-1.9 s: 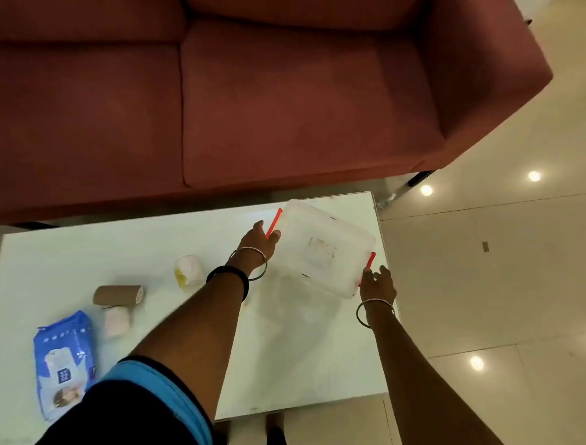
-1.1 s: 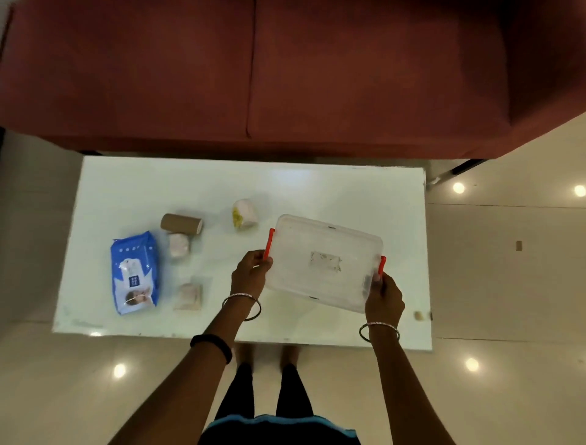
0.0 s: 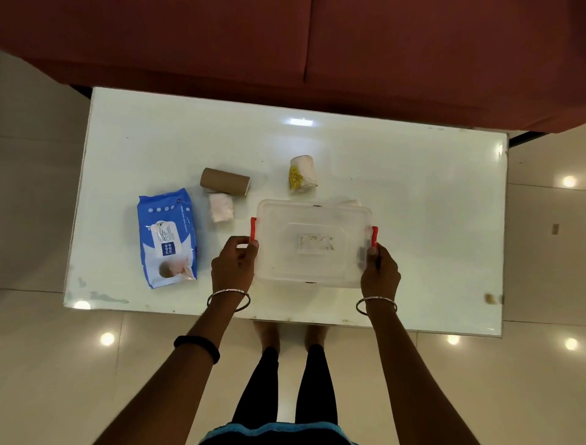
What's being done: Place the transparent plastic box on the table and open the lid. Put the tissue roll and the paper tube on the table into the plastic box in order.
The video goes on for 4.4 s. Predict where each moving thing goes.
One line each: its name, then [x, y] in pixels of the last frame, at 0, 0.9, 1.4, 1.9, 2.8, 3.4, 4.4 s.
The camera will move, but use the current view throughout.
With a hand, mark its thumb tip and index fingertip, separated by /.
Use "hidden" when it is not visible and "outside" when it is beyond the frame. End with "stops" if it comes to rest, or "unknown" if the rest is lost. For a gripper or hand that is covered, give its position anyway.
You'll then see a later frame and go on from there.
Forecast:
clear plastic lid: [314, 242] [311, 240] [312, 240] [316, 241] [317, 240] [360, 245] [419, 220]
left hand: [253, 239]/[249, 240] [252, 224]/[248, 217] [251, 223]/[251, 224] [244, 233]/[248, 232] [247, 232]/[247, 234] [245, 235]/[248, 232] [280, 246]/[274, 235]
right hand: [377, 248]/[370, 244] [378, 238]/[367, 253] [288, 237]/[315, 213] [283, 238]/[314, 214] [246, 246]/[254, 223] [286, 272]/[307, 230] [435, 274]/[437, 277]

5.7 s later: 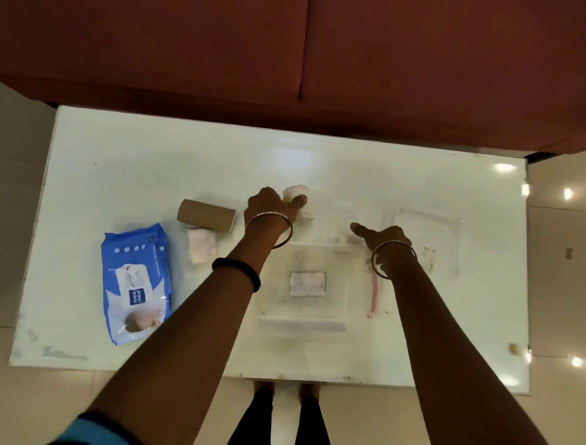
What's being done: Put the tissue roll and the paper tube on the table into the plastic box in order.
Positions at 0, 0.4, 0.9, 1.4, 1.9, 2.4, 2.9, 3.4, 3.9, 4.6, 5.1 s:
white tissue roll with yellow label: [295, 202] [299, 201] [267, 202] [274, 271] [275, 262] [268, 263] [262, 260] stops
small white tissue roll: [349, 238] [346, 240] [374, 209] [324, 280] [297, 265] [291, 267] [287, 261] hidden hidden [286, 262] [286, 262]
brown cardboard tube: [206, 216] [206, 216] [206, 216] [206, 216] [206, 216] [206, 216] [206, 216] [206, 216] [202, 214] [265, 197] [288, 306]
small zip bag of white cotton: [201, 246] [201, 246] [201, 246] [201, 246] [201, 246] [201, 246] [201, 246] [201, 246] [201, 242] [187, 245] [197, 271]
left hand: [303, 195]/[277, 202] [313, 195]/[286, 195] [282, 196]/[258, 189] [288, 277]/[259, 264] [279, 265]/[258, 247] [282, 288]/[267, 269] [268, 281]/[253, 261] [178, 260]/[175, 259] [204, 242]/[190, 246] [193, 246]/[184, 250] [199, 276]/[196, 272]
right hand: [350, 224]/[373, 244] [339, 232]/[355, 239] [368, 207]/[379, 200] [319, 284]/[324, 271] [291, 263]/[305, 258] [290, 267]/[299, 262] [288, 260]/[297, 257] [261, 217]/[258, 212] [213, 223]/[218, 210] [256, 224]/[268, 197] [291, 322]/[294, 298]

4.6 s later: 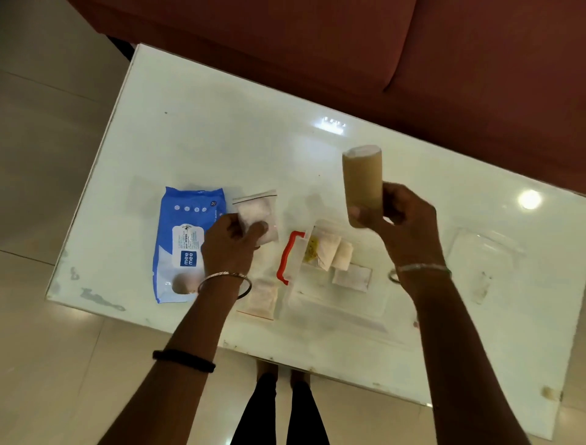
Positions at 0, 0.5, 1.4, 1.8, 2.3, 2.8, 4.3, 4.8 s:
brown cardboard tube: [363, 186] [344, 304] [331, 294] [326, 290] stops
small zip bag of white cotton: [256, 217] [273, 248] [374, 291] [378, 270] [369, 266] stops
small clear zip bag with red strip: [260, 299] [260, 299] [260, 299] [260, 299] [260, 299] [261, 298] [403, 269] [395, 268]
left hand: [264, 220]/[251, 223] [275, 253]/[272, 249] [375, 306]/[360, 283] [325, 267]/[330, 261] [272, 263]/[275, 256] [273, 298]/[250, 284] [327, 278]/[332, 268] [314, 273]/[319, 264]
right hand: [351, 213]/[367, 187] [349, 320]/[352, 295] [375, 291]/[368, 288] [378, 263]/[393, 264] [371, 260]/[392, 258] [319, 309]/[317, 300] [412, 278]/[414, 265] [411, 275]/[415, 264]

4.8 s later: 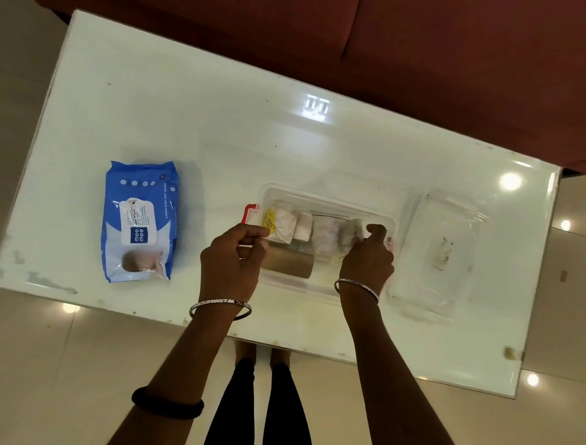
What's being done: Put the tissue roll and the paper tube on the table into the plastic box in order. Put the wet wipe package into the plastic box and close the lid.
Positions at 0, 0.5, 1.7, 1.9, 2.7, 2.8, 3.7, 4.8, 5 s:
small clear zip bag with red strip: [353, 235] hidden [320, 240] [320, 240] hidden hidden hidden hidden hidden
blue wet wipe package: [140, 221] [140, 221] [129, 237] [147, 232] [339, 258] [332, 258] [324, 244] stops
left hand: [261, 239]/[267, 230] [187, 240]/[189, 235] [108, 245]/[115, 233] [131, 248]/[146, 226] [267, 247]/[264, 233] [269, 245]/[268, 230] [298, 261]/[302, 227] [440, 216]/[461, 181] [446, 218]/[461, 188]
right hand: [368, 241]/[372, 230] [286, 228]/[287, 230] [153, 249]/[163, 234] [177, 254]/[202, 226] [362, 284]/[364, 263] [349, 280]/[354, 261] [340, 268]/[363, 240] [437, 317]/[459, 325] [435, 317]/[447, 320]

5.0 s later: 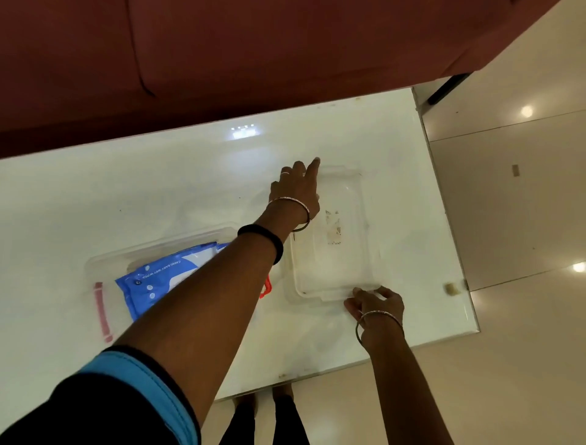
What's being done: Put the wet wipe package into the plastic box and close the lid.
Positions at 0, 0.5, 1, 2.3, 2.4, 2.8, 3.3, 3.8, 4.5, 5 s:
clear plastic box with red latches: [174, 288] [174, 288] [174, 288] [174, 288] [174, 288] [174, 288] [176, 294] [168, 297] [170, 297] [149, 258]
clear plastic lid: [331, 233] [331, 216] [193, 237] [181, 290] [181, 289] [183, 289] [178, 291] [172, 293] [173, 293] [153, 254]
blue wet wipe package: [172, 279] [172, 279] [172, 279] [172, 279] [172, 279] [172, 279] [172, 279] [172, 279] [176, 293] [157, 256]
left hand: [313, 194]/[313, 159] [265, 134]/[271, 151] [99, 252]/[88, 213] [104, 315]/[101, 305] [105, 314]/[97, 305] [104, 313]/[109, 307] [97, 310]/[91, 311] [97, 308]/[94, 315] [90, 314]/[76, 302] [67, 271]/[54, 261]
right hand: [353, 293]/[373, 288] [372, 284]/[389, 272] [308, 259]/[306, 238] [244, 290]/[259, 273] [243, 290]/[258, 274] [250, 285]/[260, 282] [245, 282]/[264, 269] [244, 287]/[262, 260] [241, 285]/[264, 266] [224, 245]/[243, 226]

